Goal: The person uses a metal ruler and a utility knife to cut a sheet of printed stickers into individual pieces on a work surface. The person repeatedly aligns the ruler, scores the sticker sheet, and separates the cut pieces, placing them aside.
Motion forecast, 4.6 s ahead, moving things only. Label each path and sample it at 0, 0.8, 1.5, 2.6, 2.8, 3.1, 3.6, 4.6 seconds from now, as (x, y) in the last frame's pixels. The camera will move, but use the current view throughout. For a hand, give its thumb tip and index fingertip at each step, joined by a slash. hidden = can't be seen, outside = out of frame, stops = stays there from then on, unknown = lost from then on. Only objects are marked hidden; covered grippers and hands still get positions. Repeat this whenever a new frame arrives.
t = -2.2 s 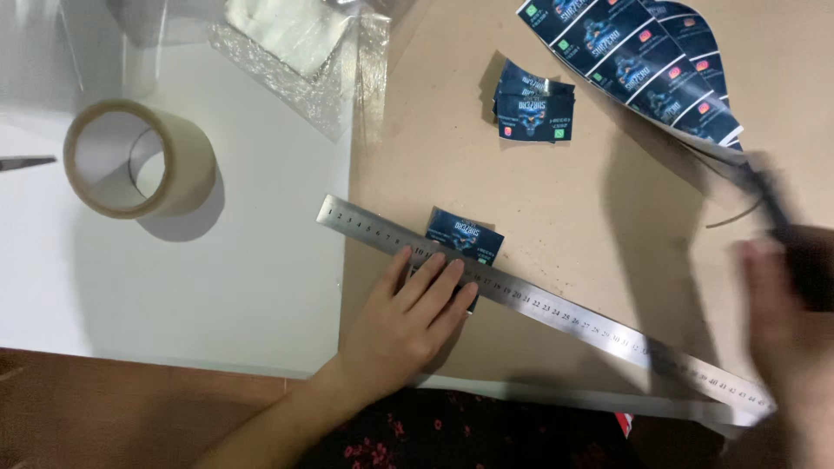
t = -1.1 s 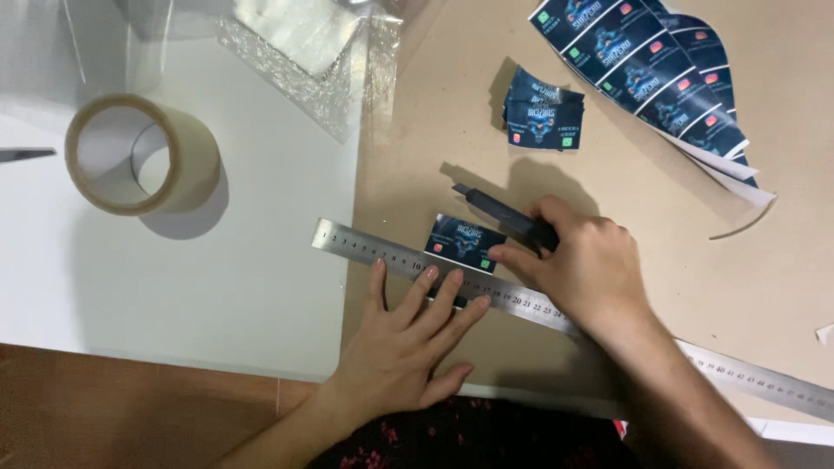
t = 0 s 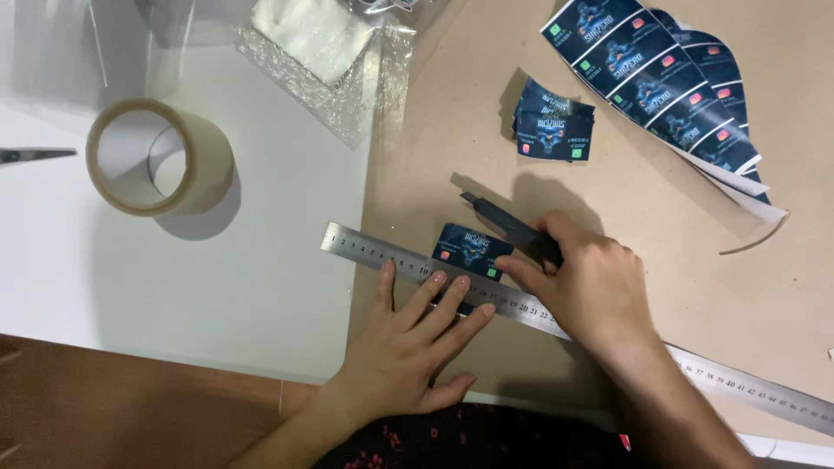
black utility knife: (517, 229) (504, 278) (509, 278) (576, 299) (552, 240) (529, 221) (557, 233) (567, 332)
dark blue printed sticker: (472, 250) (472, 250) (472, 250) (472, 250) (472, 250) (487, 239) (531, 148) (531, 148)
left hand: (474, 376)/(489, 310) (481, 397)/(487, 308) (482, 393)/(487, 307) (485, 392)/(488, 305) (486, 391)/(490, 306) (484, 392)/(490, 311) (478, 391)/(471, 321) (476, 396)/(477, 312)
right hand: (503, 265)/(538, 236) (513, 307)/(483, 267) (558, 310)/(495, 269) (630, 333)/(583, 290) (530, 286)/(552, 243) (519, 251)/(523, 248) (528, 267)/(565, 231) (552, 341)/(560, 318)

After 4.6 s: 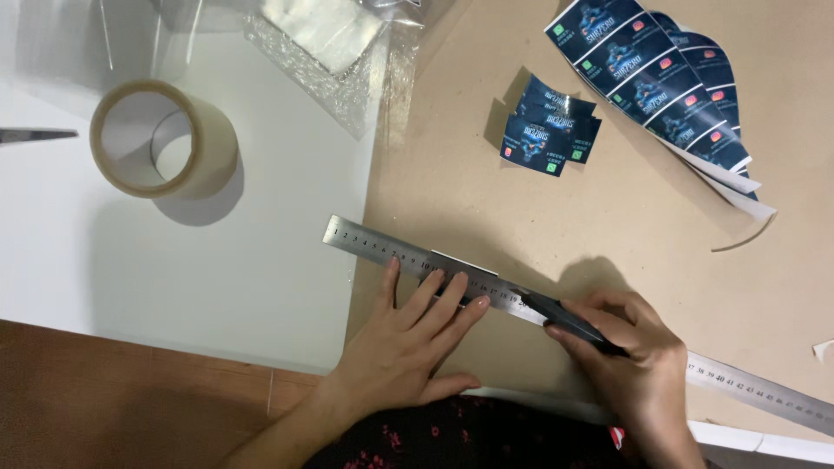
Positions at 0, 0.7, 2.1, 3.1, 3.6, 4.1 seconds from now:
long metal ruler: (573, 323) (573, 308) (631, 323) stops
black utility knife: (571, 323) (554, 294) (602, 331) stops
dark blue printed sticker: (457, 283) (462, 283) (511, 289) (513, 280) stops
left hand: (480, 385)/(485, 301) (482, 377)/(490, 298) (522, 386)/(523, 301) (521, 386)/(524, 306) (517, 391)/(539, 303) (518, 387)/(539, 302)
right hand: (556, 332)/(564, 309) (539, 310)/(547, 278) (598, 332)/(604, 302) stops

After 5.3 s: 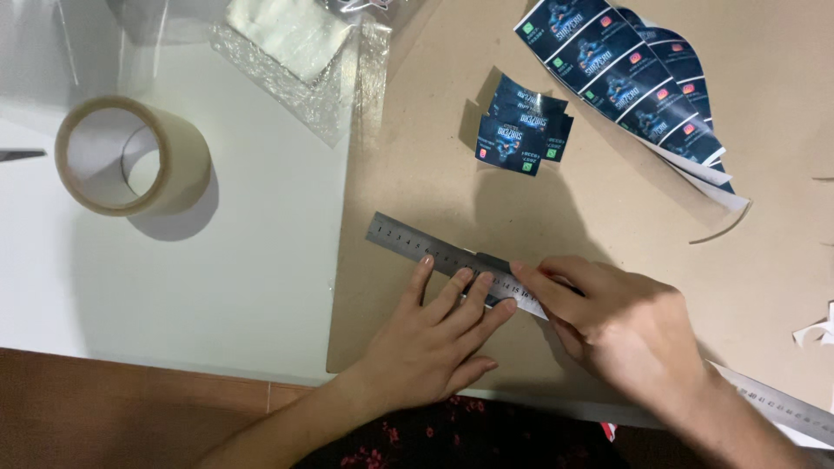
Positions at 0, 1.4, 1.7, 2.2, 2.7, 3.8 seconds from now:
long metal ruler: (597, 330) (599, 334) (602, 333) (603, 331) (609, 332) (626, 361)
black utility knife: (524, 271) (521, 273) (546, 282) (588, 302) (644, 290) (565, 315)
dark blue printed sticker: (482, 283) (483, 284) (485, 284) (486, 283) (488, 285) (454, 324)
left hand: (495, 366)/(512, 305) (497, 368)/(512, 305) (496, 371)/(511, 303) (499, 374)/(515, 302) (504, 383)/(516, 303) (470, 430)/(461, 346)
right hand: (541, 301)/(517, 270) (561, 306)/(521, 267) (615, 327)/(544, 281) (655, 345)/(587, 293) (627, 325)/(629, 276) (550, 341)/(570, 296)

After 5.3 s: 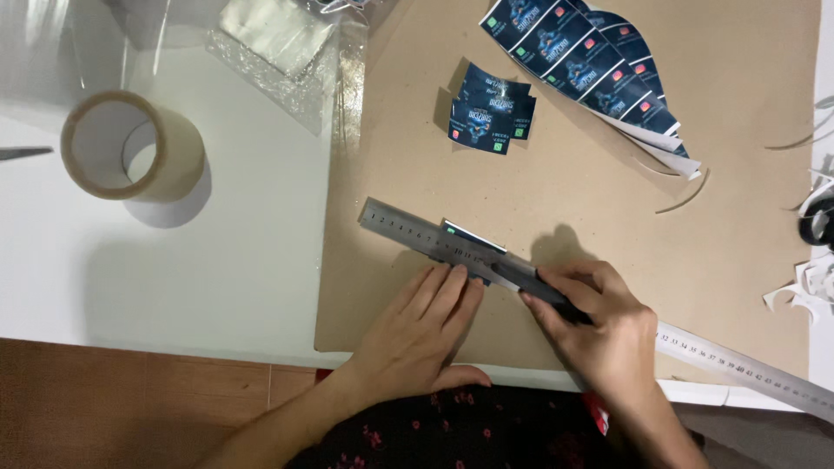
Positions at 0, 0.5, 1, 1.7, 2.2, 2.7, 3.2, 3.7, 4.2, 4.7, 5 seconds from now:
black utility knife: (540, 289) (539, 288) (594, 282) (541, 223) (548, 226) (546, 230) (548, 229) (548, 228) (548, 229) (548, 230) (510, 243)
left hand: (495, 387)/(477, 285) (492, 380)/(480, 283) (492, 382)/(502, 282) (499, 372)/(509, 277) stops
right hand: (529, 297)/(542, 273) (527, 290)/(548, 271) (575, 292)/(593, 275) (546, 241)/(537, 222) (550, 245)/(542, 223) (552, 251)/(543, 231) (553, 252)/(543, 229) (552, 253)/(544, 232) (551, 251)/(546, 236) (552, 255)/(546, 236) (526, 264)/(517, 250)

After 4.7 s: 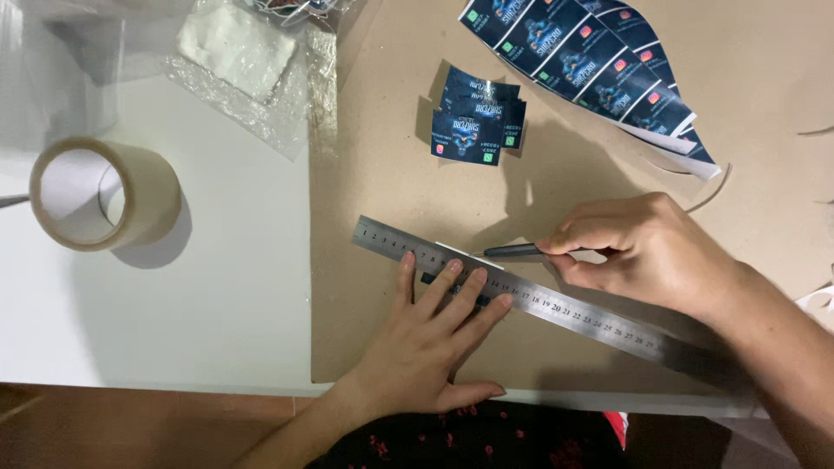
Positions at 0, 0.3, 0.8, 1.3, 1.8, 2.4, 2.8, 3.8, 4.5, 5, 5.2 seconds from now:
long metal ruler: (588, 320) (589, 324) (587, 322) (587, 324) (590, 320) (594, 320) (596, 319) (596, 309) (592, 304) stops
black utility knife: (546, 249) (503, 270) (493, 270) (487, 270) (550, 292) (556, 272) (570, 285) (545, 250) (576, 200) (564, 209) (561, 209)
dark blue printed sticker: (463, 274) (463, 274) (461, 275) (460, 275) (461, 274) (463, 274) (460, 274) (456, 278) (407, 383) (417, 398) (416, 406)
thin white paper strip: hidden hidden hidden hidden (468, 255) (468, 255) (468, 253) (395, 172) stops
left hand: (502, 396)/(508, 300) (504, 393)/(507, 298) (500, 396)/(502, 301) (499, 393)/(499, 300) (498, 387)/(506, 297) (503, 391)/(508, 297) (500, 391)/(504, 298) (495, 393)/(491, 304) (418, 435)/(430, 409) (431, 457)/(445, 426) (435, 453)/(448, 444)
right hand: (551, 276)/(543, 257) (522, 292)/(511, 278) (504, 293)/(495, 274) (506, 297)/(495, 277) (570, 329)/(552, 302) (565, 287)/(565, 267) (578, 298)/(572, 282) (516, 306)/(556, 250) (552, 218)/(570, 239) (539, 226)/(564, 245) (538, 228)/(562, 242)

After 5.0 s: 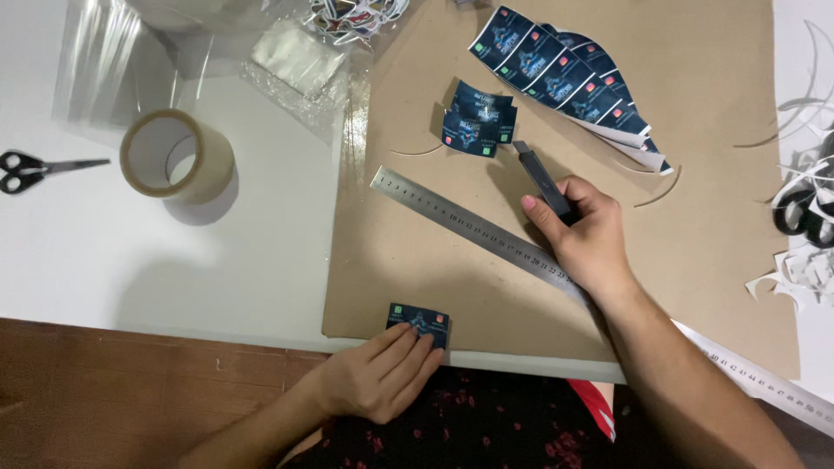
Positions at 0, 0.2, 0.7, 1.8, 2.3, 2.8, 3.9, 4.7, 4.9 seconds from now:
black utility knife: (546, 184) (544, 184) (562, 172) (518, 104) (542, 93) hidden (516, 106) (674, 189) (808, 201)
dark blue printed sticker: (418, 327) (418, 330) (476, 100) hidden hidden hidden hidden hidden hidden
small stack of blue stickers: (482, 113) (482, 113) (482, 113) (499, 126) (499, 115) hidden (485, 123) (471, 117) (471, 115)
left hand: (427, 375)/(441, 354) (432, 371)/(443, 362) (450, 120)/(457, 137) (468, 146)/(507, 100) (423, 166)/(420, 142) unknown
right hand: (526, 198)/(546, 214) (525, 199)/(545, 212) (537, 183)/(550, 196) (492, 138)/(516, 117) (528, 120)/(544, 110) unknown

